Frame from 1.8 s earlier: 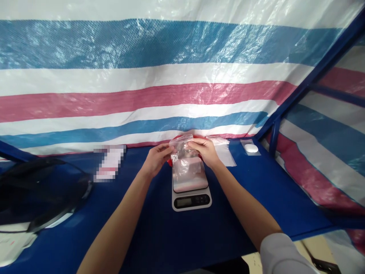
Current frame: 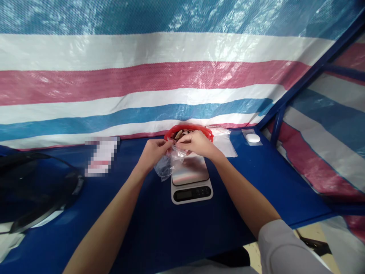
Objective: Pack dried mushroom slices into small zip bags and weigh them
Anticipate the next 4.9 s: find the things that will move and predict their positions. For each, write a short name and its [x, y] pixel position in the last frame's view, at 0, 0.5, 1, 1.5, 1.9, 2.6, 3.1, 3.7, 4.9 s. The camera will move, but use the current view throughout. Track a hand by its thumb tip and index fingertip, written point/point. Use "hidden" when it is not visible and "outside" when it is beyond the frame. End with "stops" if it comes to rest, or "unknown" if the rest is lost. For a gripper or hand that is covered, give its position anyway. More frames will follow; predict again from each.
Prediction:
small clear zip bag: [170, 161] [173, 156] [178, 152] [177, 151] [178, 151] [177, 151] [167, 142] [159, 141] [163, 143]
left hand: [175, 140]/[171, 152] [170, 146]/[164, 152] [190, 155]/[178, 130] [183, 152]/[177, 134] [186, 153]/[180, 133] [190, 154]/[178, 133] [178, 143]/[170, 133] [169, 139]/[162, 132] [173, 142]/[170, 134]
right hand: [177, 146]/[175, 149] [187, 145]/[186, 150] [184, 143]/[184, 147] [187, 141]/[187, 146] [179, 141]/[179, 145] [178, 143]/[176, 146] [188, 133]/[185, 130] [182, 133]/[178, 129] [184, 131]/[180, 127]

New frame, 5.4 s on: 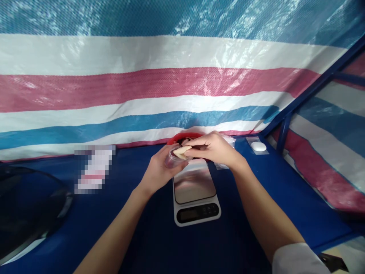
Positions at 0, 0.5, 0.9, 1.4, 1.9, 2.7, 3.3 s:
left hand: [187, 162]/[183, 146] [189, 166]/[186, 148] [188, 164]/[184, 145] [188, 163]/[182, 145] [182, 155]/[174, 143] stops

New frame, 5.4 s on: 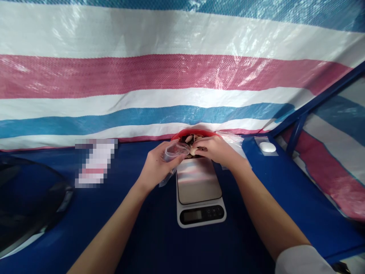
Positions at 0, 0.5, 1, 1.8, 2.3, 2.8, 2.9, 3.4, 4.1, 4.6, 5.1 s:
small clear zip bag: [173, 158] [177, 157] [178, 160] [179, 162] [178, 161] [174, 169] [171, 168] [177, 168] [202, 174] [201, 173] [197, 167]
pinch of dried mushroom slices: [196, 150] [194, 148] [185, 156] [182, 157] [181, 157] [176, 172] [176, 171] [182, 174] hidden hidden hidden
left hand: [186, 155]/[181, 141] [190, 161]/[185, 142] [193, 166]/[188, 142] [195, 168]/[189, 141] [194, 167]/[187, 139] [187, 163]/[182, 139] [180, 155]/[179, 141] [184, 151]/[181, 151] [191, 185]/[191, 169] [182, 181]/[181, 165] [168, 186]/[166, 168]
right hand: [195, 150]/[193, 154] [196, 150]/[193, 149] [188, 157]/[186, 163] unknown

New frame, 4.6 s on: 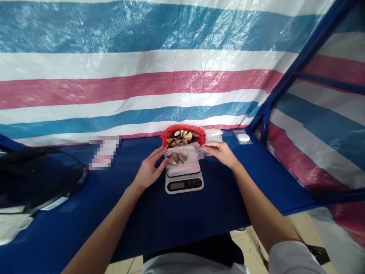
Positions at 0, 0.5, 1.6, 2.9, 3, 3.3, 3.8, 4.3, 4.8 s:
left hand: [168, 160]/[168, 150] [159, 169]/[158, 157] [160, 168]/[159, 157] [183, 150]/[184, 145] [186, 145]/[187, 141] [189, 139]/[190, 139] [184, 138]/[182, 140] [181, 138]/[181, 141] [175, 140]/[175, 144]
right hand: [203, 149]/[201, 148] [207, 160]/[203, 151] [207, 159]/[203, 149] [196, 152]/[195, 149] [195, 150]/[193, 147] [195, 144]/[193, 142] [196, 135]/[195, 131] [194, 138]/[192, 139] [192, 140]/[191, 142]

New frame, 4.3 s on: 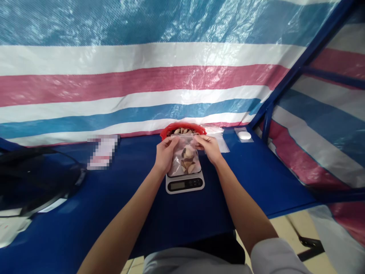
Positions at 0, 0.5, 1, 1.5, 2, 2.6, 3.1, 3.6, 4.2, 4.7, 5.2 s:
small clear zip bag: [185, 156] [184, 158] [183, 160] [184, 162] [183, 164] [184, 164] [184, 166] [185, 167] [185, 166] [183, 166] [183, 163]
left hand: [181, 138]/[181, 140] [175, 140]/[175, 144] [173, 144]/[172, 146] [174, 145]/[173, 147] [175, 146]/[174, 149] [176, 147]/[175, 149] [178, 148]/[178, 149] [179, 149]/[178, 148] [180, 149]/[179, 149] [179, 149]/[178, 151] [184, 145]/[182, 147]
right hand: [194, 137]/[192, 139] [193, 140]/[192, 141] [192, 140]/[191, 143] [190, 142]/[189, 143] [188, 144]/[188, 146] [187, 145]/[187, 146] [186, 147]/[186, 148] [184, 148]/[185, 149] [187, 148]/[186, 151] [187, 147]/[186, 149] [190, 144]/[188, 146]

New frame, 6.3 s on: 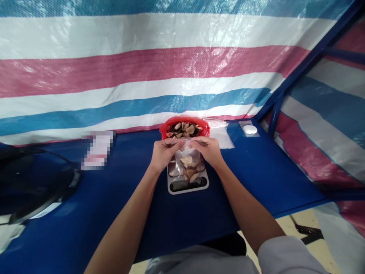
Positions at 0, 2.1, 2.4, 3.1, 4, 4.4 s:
small clear zip bag: [188, 162] [151, 153] [143, 148] [146, 141] stops
left hand: [185, 143]/[184, 143] [142, 139]/[141, 136] [135, 144]/[128, 134] [144, 151]/[147, 144] [145, 149]/[148, 142] [158, 157]/[160, 148]
right hand: [190, 143]/[189, 143] [154, 135]/[153, 138] [144, 129]/[145, 135] [149, 155]/[146, 152] [154, 151]/[151, 150] [190, 151]/[186, 148]

